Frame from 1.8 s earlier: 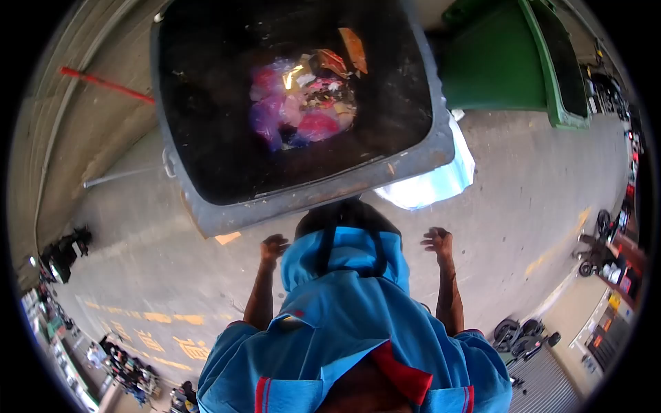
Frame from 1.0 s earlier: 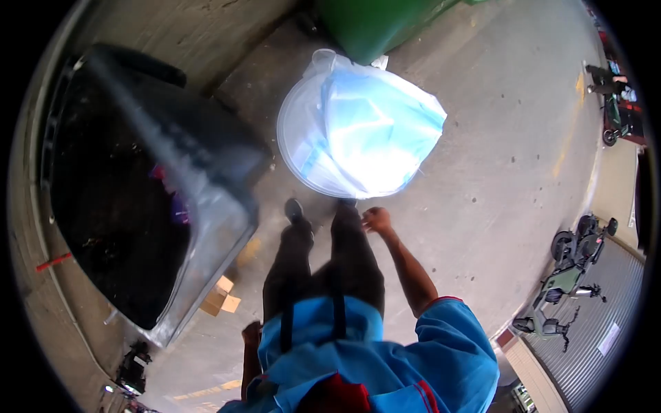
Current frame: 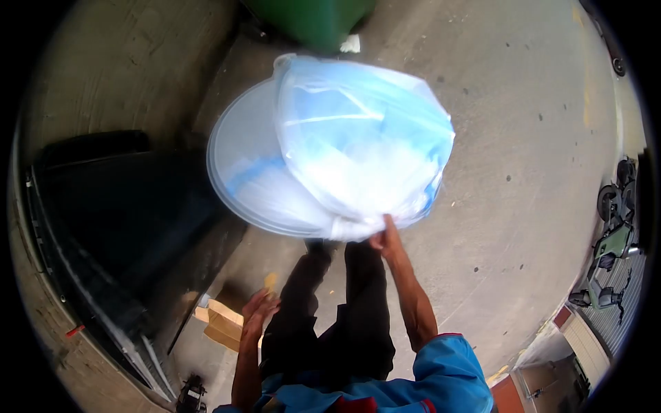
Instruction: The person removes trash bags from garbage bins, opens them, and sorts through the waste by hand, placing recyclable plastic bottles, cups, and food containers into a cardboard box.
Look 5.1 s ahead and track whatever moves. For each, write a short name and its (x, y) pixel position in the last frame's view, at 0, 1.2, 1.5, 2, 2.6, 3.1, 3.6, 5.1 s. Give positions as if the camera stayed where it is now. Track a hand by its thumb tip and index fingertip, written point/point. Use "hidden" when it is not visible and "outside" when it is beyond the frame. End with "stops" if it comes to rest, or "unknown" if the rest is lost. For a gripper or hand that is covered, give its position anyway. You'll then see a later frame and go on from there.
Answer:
folded white and blue mesh net: (333, 148) (136, 71) (173, 34) (172, 2) (178, 59) (180, 45) (163, 58) (163, 58)
left hand: (270, 298)/(269, 289) (132, 82)/(130, 88) (165, 92)/(164, 84) (108, 67)/(107, 62) (137, 118)/(129, 130) (148, 107)/(135, 121) outside outside
right hand: (386, 214)/(374, 225) (188, 154)/(201, 193) (238, 119)/(246, 151) (374, 19)/(367, 36) outside unknown

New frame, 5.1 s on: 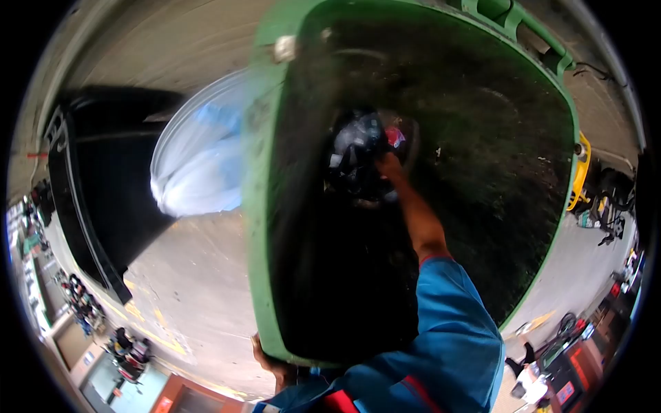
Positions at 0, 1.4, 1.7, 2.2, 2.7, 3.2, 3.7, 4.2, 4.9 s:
black plastic trash bag: (359, 153) (359, 153) (359, 151) (358, 153) (360, 155) (363, 154) (363, 153) (357, 226) outside
left hand: (250, 341)/(266, 326) (245, 320)/(249, 310) (243, 313)/(247, 304) (242, 314)/(246, 305) (243, 324)/(248, 315) (248, 349)/(253, 338) (250, 347)/(259, 332) (263, 325)/(276, 312) outside
right hand: (372, 157)/(377, 157) (354, 143)/(363, 148) (352, 138)/(370, 124) (347, 156)/(351, 147) (343, 184)/(344, 180) (352, 191)/(354, 189) (353, 199)/(352, 196) (414, 215)/(412, 207) unknown

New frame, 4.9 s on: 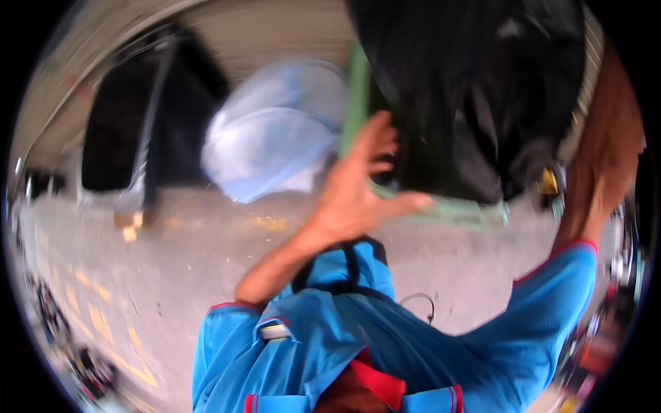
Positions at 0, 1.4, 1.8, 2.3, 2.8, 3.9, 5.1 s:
black plastic trash bag: (470, 93) (88, 205) (70, 199) (75, 199) (71, 211) (59, 206) (89, 156)
yellow plastic bottle: hidden (83, 217) (67, 205) (70, 214) (65, 220) (49, 209) (110, 232)
clear cola bottle with red label: hidden (96, 201) (75, 183) (80, 181) (78, 194) (60, 197) hidden
white bottle cap: hidden (94, 198) (74, 179) (80, 176) (78, 188) (58, 190) hidden
left hand: (418, 201)/(377, 119) (119, 218)/(110, 215) (68, 228)/(64, 230) (71, 223)/(61, 199) (58, 233)/(52, 212) (54, 202)/(54, 198) (105, 240)/(110, 244)

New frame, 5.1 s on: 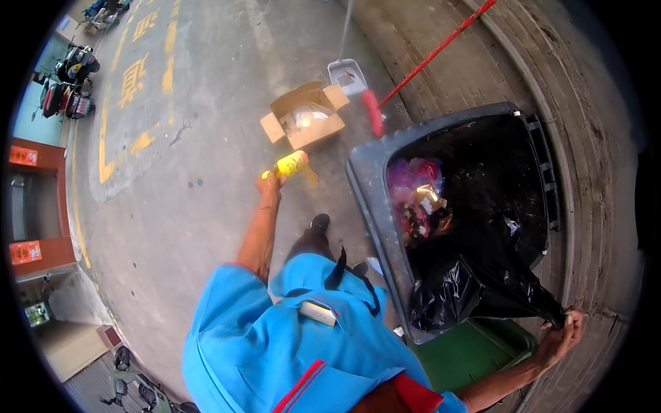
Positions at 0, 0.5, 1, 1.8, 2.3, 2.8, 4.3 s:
black plastic trash bag: (480, 284) (477, 273) (479, 271) (489, 307) (484, 309) (486, 286) (498, 264)
yellow plastic bottle: (289, 164) (307, 99) (325, 122) stops
clear cola bottle with red label: hidden hidden (501, 267) (459, 294) (492, 252) (467, 177) (513, 231)
white bottle cap: hidden hidden (504, 267) (503, 225) (500, 204) (467, 124) (557, 174)
left hand: (274, 162)/(271, 168) (290, 104)/(287, 112) (510, 226)/(510, 220) (465, 292)/(473, 277) (506, 226)/(497, 217) (480, 137)/(476, 138) (555, 192)/(549, 193)
right hand: (571, 316)/(566, 315) (573, 314)/(566, 315) (515, 361)/(515, 355) (485, 379)/(489, 380) (492, 372)/(496, 370) (497, 360)/(500, 357) (512, 317)/(513, 313)

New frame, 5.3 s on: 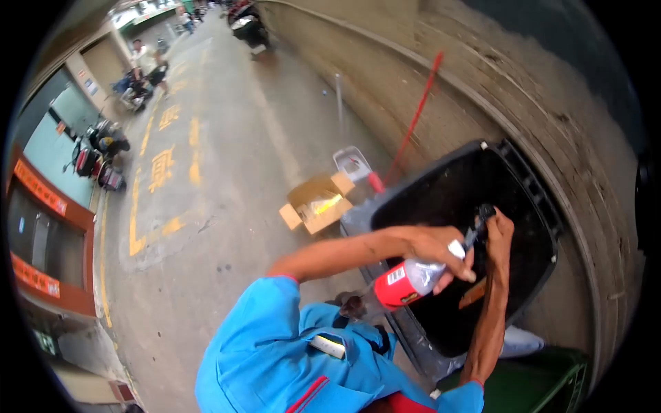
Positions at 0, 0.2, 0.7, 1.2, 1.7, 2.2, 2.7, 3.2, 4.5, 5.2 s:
black plastic trash bag: (460, 263) (454, 283) (450, 289) stops
clear cola bottle with red label: (401, 284) (423, 275) (452, 272) (515, 239) (489, 258) (488, 263) (487, 257) (493, 270) (473, 262) (472, 263)
white bottle cap: (455, 250) (454, 219) (467, 217) (556, 216) (538, 257) hidden hidden hidden (530, 271) (525, 279)
left hand: (470, 276)/(463, 276) (477, 239)/(466, 243) (482, 217)/(476, 229) (475, 266)/(477, 241) (449, 274)/(459, 242) (452, 274)/(461, 242) (442, 258)/(461, 242) (452, 274)/(462, 243) (431, 243)/(446, 252) (430, 247)/(446, 249)
right hand: (488, 216)/(481, 225) (474, 239)/(472, 237) (436, 288)/(458, 269) (504, 240)/(508, 239) (539, 251)/(529, 262) (541, 258)/(530, 277) (547, 254)/(540, 263) (549, 263)/(538, 289) (524, 269)/(535, 271) (529, 268)/(526, 272)

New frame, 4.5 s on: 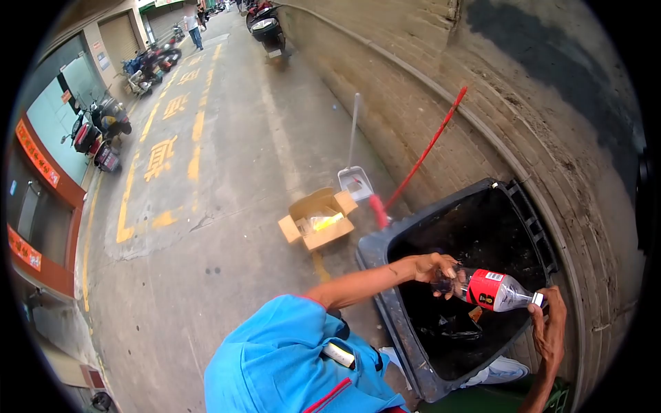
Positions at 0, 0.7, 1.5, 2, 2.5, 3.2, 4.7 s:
clear cola bottle with red label: (487, 290) (485, 291) (487, 289) (489, 278) (506, 276) (517, 280) (485, 295)
white bottle cap: (537, 299) (529, 306) (537, 301) (513, 297) (493, 294) hidden hidden
left hand: (449, 272)/(459, 280) (448, 275)/(459, 276) (451, 275)/(458, 279) (460, 276)/(465, 273) (463, 261)/(465, 264) (457, 273)/(459, 268) (463, 284)/(456, 286)
right hand: (533, 298)/(540, 300) (535, 297)/(530, 300) (532, 307)/(535, 294) (495, 297)/(484, 296) (517, 280)/(495, 277) (530, 289)/(514, 285) (538, 286)/(530, 284)

